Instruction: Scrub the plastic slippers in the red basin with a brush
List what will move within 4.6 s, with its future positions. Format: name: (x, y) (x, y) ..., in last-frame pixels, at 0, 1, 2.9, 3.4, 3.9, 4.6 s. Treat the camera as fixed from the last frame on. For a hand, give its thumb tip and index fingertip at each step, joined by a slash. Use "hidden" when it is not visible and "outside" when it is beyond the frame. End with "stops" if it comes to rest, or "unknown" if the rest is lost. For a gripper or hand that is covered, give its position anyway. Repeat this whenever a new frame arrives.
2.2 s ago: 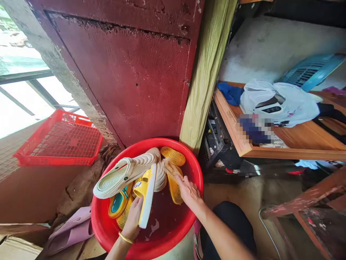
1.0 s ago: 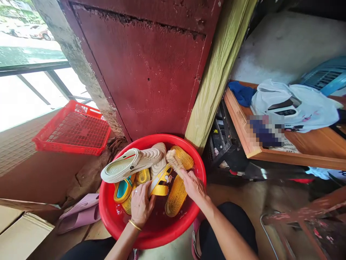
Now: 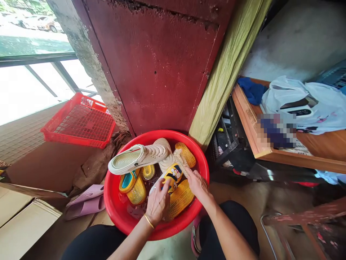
scrubbing brush: (182, 163) (185, 156) (182, 158) (167, 170) (180, 158) (176, 161)
yellow slide with navy insole: (168, 181) (191, 175) stops
yellow slipper with green dinosaur: (180, 200) (168, 185) (161, 180) (161, 180) hidden hidden
left hand: (165, 192)/(170, 179) (163, 188)/(165, 180) (155, 181)/(161, 181) (156, 179)/(161, 178) unknown
right hand: (189, 178)/(186, 168) (191, 172)/(188, 162) (186, 174)/(181, 166) (180, 186)/(171, 178) (188, 175)/(183, 166) (186, 180)/(177, 170)

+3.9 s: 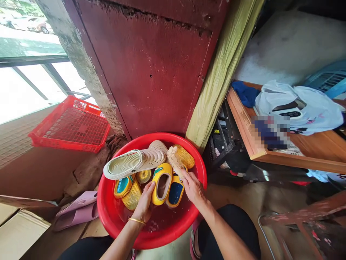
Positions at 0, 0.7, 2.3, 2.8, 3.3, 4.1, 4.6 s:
scrubbing brush: (176, 162) (172, 165) (170, 169) (160, 184) (162, 184) (159, 192) (168, 183)
yellow slipper with green dinosaur: hidden hidden (141, 173) (135, 169) (151, 171) (148, 167) (160, 171)
right hand: (185, 178)/(180, 170) (183, 183)/(174, 174) (177, 186)/(172, 178) (176, 200)/(166, 191) (165, 189)/(159, 181) (166, 200)/(160, 197) (171, 186)/(164, 180)

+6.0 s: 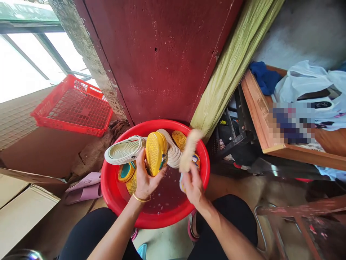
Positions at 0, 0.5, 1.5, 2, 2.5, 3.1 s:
scrubbing brush: (189, 152) (183, 157) (170, 169) (174, 161) (176, 165) (204, 150)
yellow slipper with green dinosaur: (156, 152) (164, 160) (154, 155) (150, 155) (159, 155) (163, 171)
left hand: (165, 170)/(144, 151) (169, 173)/(153, 154) (160, 169)/(145, 152) (148, 163)/(142, 152) (156, 162)/(152, 150) (161, 172)/(159, 161)

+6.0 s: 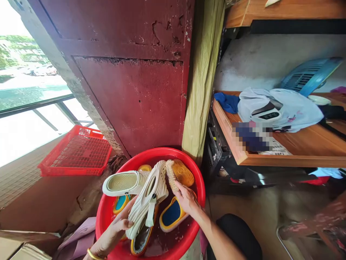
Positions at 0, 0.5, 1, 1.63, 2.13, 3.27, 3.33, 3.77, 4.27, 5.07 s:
scrubbing brush: (172, 178) (151, 197) (174, 170) (156, 182) (152, 186) (168, 177) (179, 175) (170, 179) (174, 181) (177, 178)
yellow slide with navy insole: (174, 214) (174, 214) (174, 214) (174, 214) (174, 214) (174, 214) (174, 214) (174, 214) (174, 214) (182, 214)
cream plastic clog: (147, 199) (148, 201) (154, 202) (146, 206) hidden (147, 208) (146, 208) (154, 204) (162, 206) (158, 214)
left hand: (131, 219)/(142, 195) (147, 218)/(149, 197) (149, 222)/(150, 197) (133, 207)/(139, 208) unknown
right hand: (177, 193)/(173, 182) (175, 202)/(161, 195) (183, 184)/(175, 175) (173, 191)/(166, 183) (168, 199)/(159, 193) (180, 191)/(172, 183) (184, 189)/(177, 180) (179, 194)/(172, 184) (182, 194)/(175, 188) (187, 191)/(180, 183)

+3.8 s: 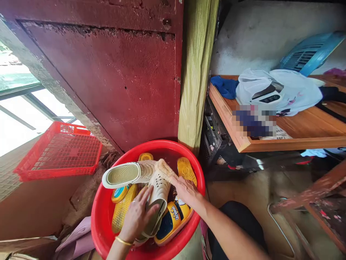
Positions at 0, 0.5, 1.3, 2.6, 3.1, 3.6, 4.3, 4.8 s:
scrubbing brush: (168, 173) (172, 174) (175, 171) (161, 170) (164, 168) (162, 172) (146, 184) (170, 175)
yellow slide with navy insole: (174, 220) (174, 220) (183, 208) (146, 190) (145, 194) (141, 199) (135, 192) (148, 201)
cream plastic clog: (153, 202) (163, 201) (161, 212) stops
left hand: (152, 203)/(150, 187) (151, 199)/(156, 189) (184, 213)/(183, 215) (149, 184)/(148, 183) (156, 189)/(154, 187) (163, 193)/(160, 187) (156, 198)/(163, 193) (161, 204)/(170, 197)
right hand: (179, 187)/(170, 177) (181, 186)/(174, 181) (187, 183)/(179, 175) (175, 189)/(167, 179) (174, 183)/(167, 175) (176, 187)/(168, 178) (169, 195)/(158, 184) (179, 186)/(172, 180)

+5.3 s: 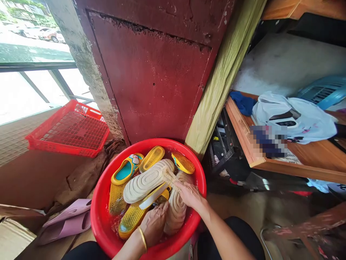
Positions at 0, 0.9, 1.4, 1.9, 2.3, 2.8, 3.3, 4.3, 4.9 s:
scrubbing brush: (171, 179) (163, 189) (158, 196) (171, 175) (178, 164) (163, 169) (149, 183) (174, 165) (143, 192)
yellow slide with navy insole: (155, 196) (162, 201) (166, 201) stops
cream plastic clog: (148, 181) (148, 181) (154, 177) (152, 179) (150, 177) (149, 188) (151, 185) hidden (147, 184)
left hand: (163, 222)/(172, 207) (143, 213)/(149, 206) (141, 196)/(136, 178) (145, 195)/(141, 174) (142, 194)/(134, 172) (137, 187)/(141, 188) (139, 200)/(140, 190) unknown

